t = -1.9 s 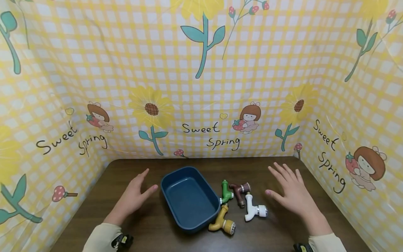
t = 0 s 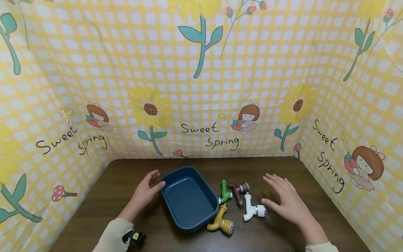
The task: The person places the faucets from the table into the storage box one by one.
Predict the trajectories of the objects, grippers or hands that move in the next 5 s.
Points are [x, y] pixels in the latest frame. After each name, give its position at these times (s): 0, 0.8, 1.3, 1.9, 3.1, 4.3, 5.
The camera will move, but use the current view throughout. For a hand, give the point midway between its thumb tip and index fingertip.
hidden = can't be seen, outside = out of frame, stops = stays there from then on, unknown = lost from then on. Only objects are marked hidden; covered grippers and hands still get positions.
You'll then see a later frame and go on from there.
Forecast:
right hand: [254, 188] [254, 190] [254, 192] [254, 193] [252, 200] [252, 205] [251, 207]

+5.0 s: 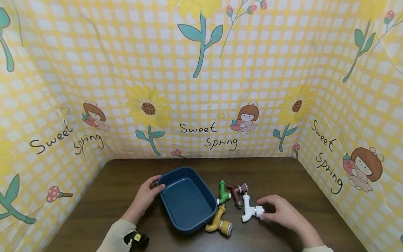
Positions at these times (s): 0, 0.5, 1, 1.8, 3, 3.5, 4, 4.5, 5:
white faucet: [251, 210] [250, 210] [250, 209] [250, 208] [246, 194] [243, 189] [238, 186] [232, 182] [227, 177]
right hand: [250, 208] [250, 210] [250, 209] [250, 205] [248, 194] [245, 189] [241, 186] [235, 181] [231, 177]

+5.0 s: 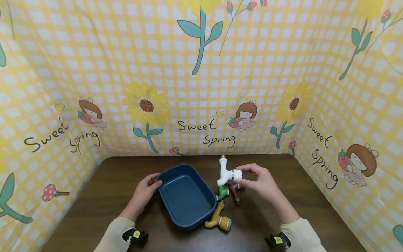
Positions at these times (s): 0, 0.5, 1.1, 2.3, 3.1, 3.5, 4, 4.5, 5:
white faucet: [227, 174] [222, 174] [215, 172] [201, 170] [192, 170] [188, 172] [185, 173] [182, 175] [179, 177]
right hand: [230, 174] [225, 174] [218, 171] [203, 168] [194, 167] [190, 169] [186, 169] [184, 171] [181, 173]

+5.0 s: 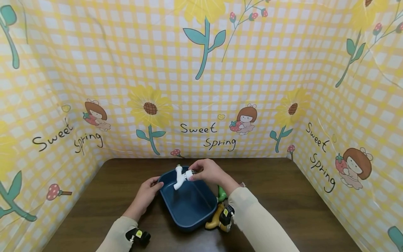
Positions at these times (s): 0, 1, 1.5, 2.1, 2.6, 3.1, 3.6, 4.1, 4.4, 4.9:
white faucet: [181, 178] [176, 181] [175, 183] [174, 188] [173, 190] stops
right hand: [183, 174] [177, 177] [176, 178] [174, 182] [173, 184] [172, 185] stops

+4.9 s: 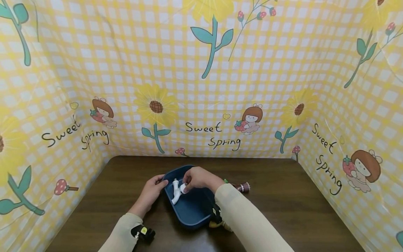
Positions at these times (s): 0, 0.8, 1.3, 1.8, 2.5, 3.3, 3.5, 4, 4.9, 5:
right hand: [178, 186] [177, 186] [178, 184] [180, 183] [184, 182] [192, 180] [194, 180] [200, 180] [212, 182] [214, 181]

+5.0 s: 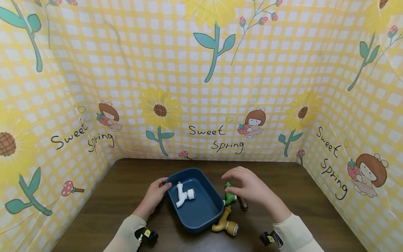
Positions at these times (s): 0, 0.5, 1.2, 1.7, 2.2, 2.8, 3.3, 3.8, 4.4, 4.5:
brown faucet: [243, 202] [243, 202] [243, 202] [243, 202] [243, 202] [243, 202] [243, 202] [243, 202] [240, 192] [241, 192]
right hand: [217, 184] [221, 182] [229, 180] [233, 178] [237, 178] [240, 181] [240, 184] [240, 187] stops

